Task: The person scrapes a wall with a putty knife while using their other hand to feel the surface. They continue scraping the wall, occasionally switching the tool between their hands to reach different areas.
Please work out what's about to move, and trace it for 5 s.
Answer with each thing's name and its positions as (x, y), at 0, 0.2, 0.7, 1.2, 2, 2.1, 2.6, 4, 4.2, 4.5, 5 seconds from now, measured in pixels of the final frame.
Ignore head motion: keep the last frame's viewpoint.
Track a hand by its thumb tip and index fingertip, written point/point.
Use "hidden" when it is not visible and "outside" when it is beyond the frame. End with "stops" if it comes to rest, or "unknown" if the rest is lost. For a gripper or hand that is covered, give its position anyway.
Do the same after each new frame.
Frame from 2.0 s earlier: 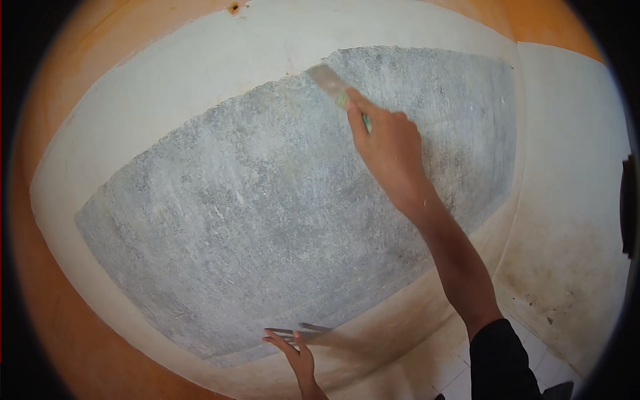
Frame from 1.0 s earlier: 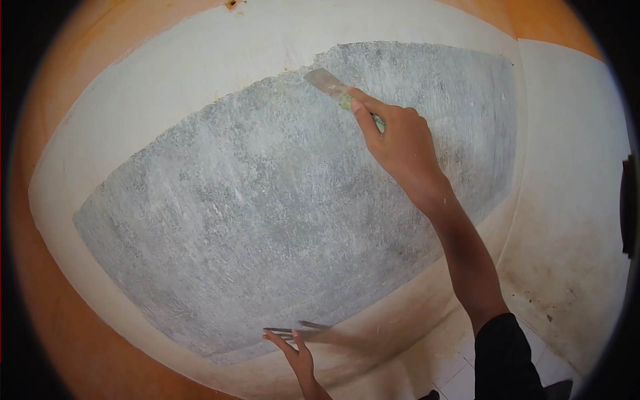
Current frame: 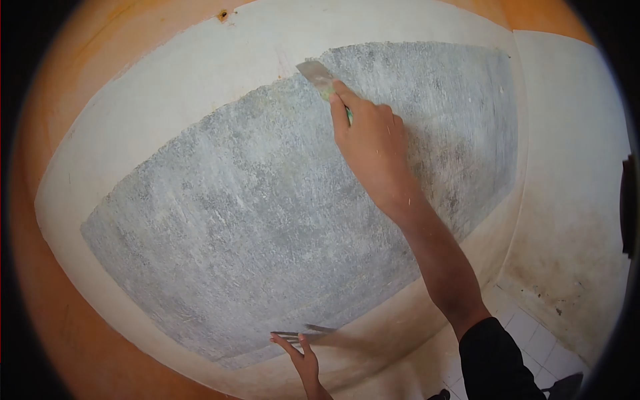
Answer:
putty knife with green handle: (326, 87) (327, 84) (335, 80) (331, 91) (337, 94) (336, 78) (340, 85) (369, 88) (344, 68) (332, 86) (319, 109)
right hand: (339, 101)/(342, 89) (338, 101)/(342, 94) (346, 99)/(348, 94) (341, 111)/(342, 102) (343, 108)/(350, 96) (343, 96)/(351, 83) (348, 111)/(352, 100) (377, 107)/(369, 85) (357, 94)/(352, 75) (343, 109)/(343, 91) (325, 128)/(329, 116)

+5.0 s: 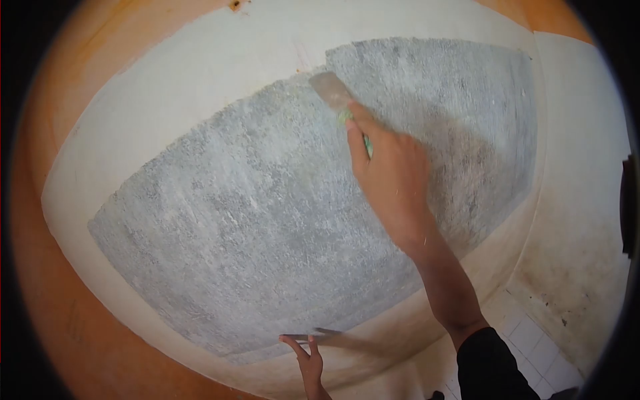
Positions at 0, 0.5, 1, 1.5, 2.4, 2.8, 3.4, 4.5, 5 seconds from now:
putty knife with green handle: (342, 108) (340, 103) (340, 86) (347, 80) (348, 85) (340, 84) (352, 96) (343, 104) (336, 89)
left hand: (311, 339)/(280, 336) (311, 340)/(282, 336) (296, 317)/(258, 316) (312, 263)/(307, 239) (309, 269)/(307, 244) unknown
right hand: (349, 130)/(352, 115) (354, 116)/(355, 107) (353, 105)/(353, 97) (362, 97)/(359, 83) (363, 107)/(359, 98) (359, 106)/(353, 96) (373, 105)/(364, 97) (362, 117)/(356, 103) (351, 113)/(349, 97)

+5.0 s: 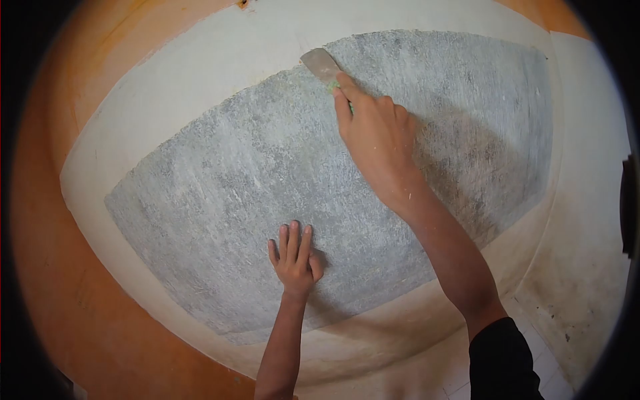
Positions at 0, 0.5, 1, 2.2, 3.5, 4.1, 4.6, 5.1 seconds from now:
putty knife with green handle: (331, 78) (340, 76) (354, 75) (329, 101) (307, 73) (315, 83) (315, 77) (313, 94)
right hand: (343, 100)/(345, 86) (345, 99)/(350, 86) (367, 94)/(365, 75) (337, 117)/(341, 102) (319, 89)/(325, 87) (324, 100)/(332, 89) (323, 92)/(331, 82) (319, 113)/(327, 100)

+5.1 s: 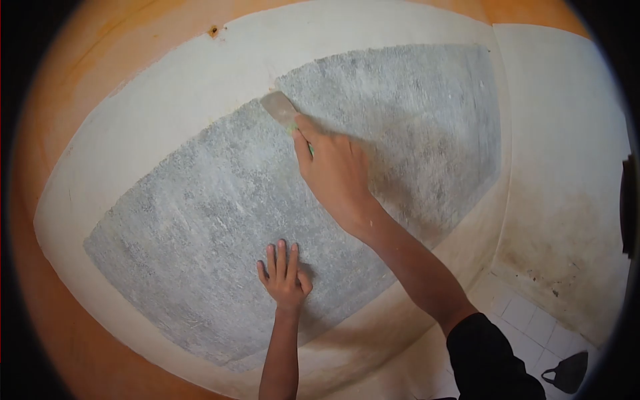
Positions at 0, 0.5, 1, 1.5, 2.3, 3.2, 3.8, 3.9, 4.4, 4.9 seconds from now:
putty knife with green handle: (289, 120) (283, 123) (286, 118) (287, 112) (291, 116) (299, 113) (295, 108) (297, 104) (299, 105) (289, 115)
right hand: (297, 136)/(301, 123) (293, 140)/(296, 127) (298, 133)/(299, 122) (300, 122)/(301, 113) (305, 128)/(305, 118) (309, 132)/(312, 119) (303, 126)/(312, 113) (304, 120)/(311, 107) (309, 119)/(313, 111) (301, 131)/(301, 118)

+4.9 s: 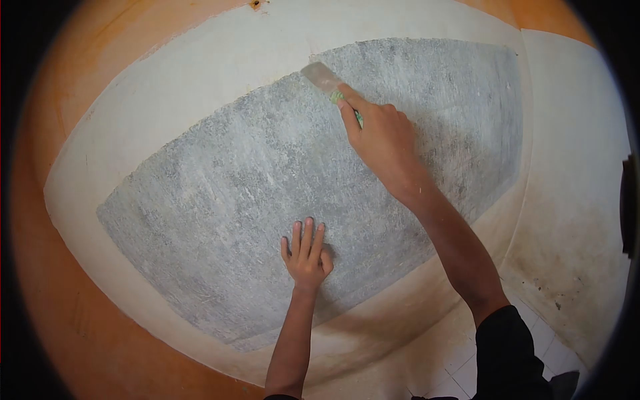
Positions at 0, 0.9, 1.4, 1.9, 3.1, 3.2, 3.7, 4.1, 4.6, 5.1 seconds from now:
putty knife with green handle: (333, 90) (329, 87) (326, 92) (320, 114) (328, 98) (328, 93) (328, 89) (334, 84) (325, 80) (330, 78)
left hand: (317, 246)/(321, 225) (317, 246)/(321, 226) (316, 245)/(321, 224) (315, 249)/(321, 227) (336, 112)/(320, 100) (336, 104)/(320, 94) (333, 101)/(320, 94) (339, 88)/(327, 86) (332, 87)/(316, 83) (340, 89)/(321, 87)
right hand: (345, 106)/(344, 95) (339, 103)/(341, 91) (336, 104)/(339, 94) (329, 135)/(331, 118) (426, 224)/(445, 199) stops

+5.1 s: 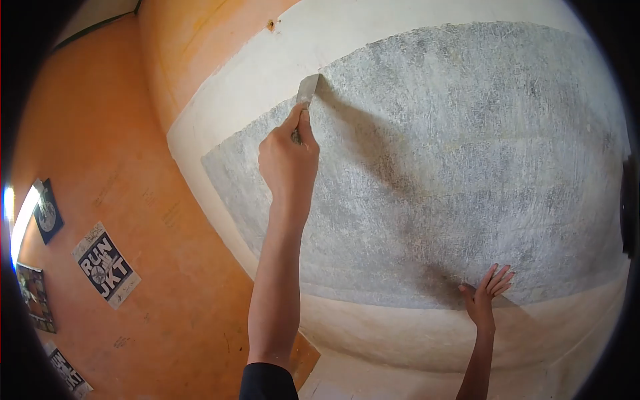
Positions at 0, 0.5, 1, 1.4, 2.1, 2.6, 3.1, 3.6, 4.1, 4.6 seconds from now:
putty knife with green handle: (303, 104) (308, 105) (310, 99) (314, 98) (314, 99) (318, 106) (301, 110) (292, 115) (287, 128) (277, 139)
left hand: (305, 117)/(301, 112) (312, 119)/(304, 114) (312, 115)/(311, 112) (317, 110)/(310, 108) (322, 112)/(314, 108) (325, 118)/(317, 112) (302, 120)/(296, 116) (297, 126)/(295, 120) (290, 145)/(292, 134) (280, 153)/(282, 142)

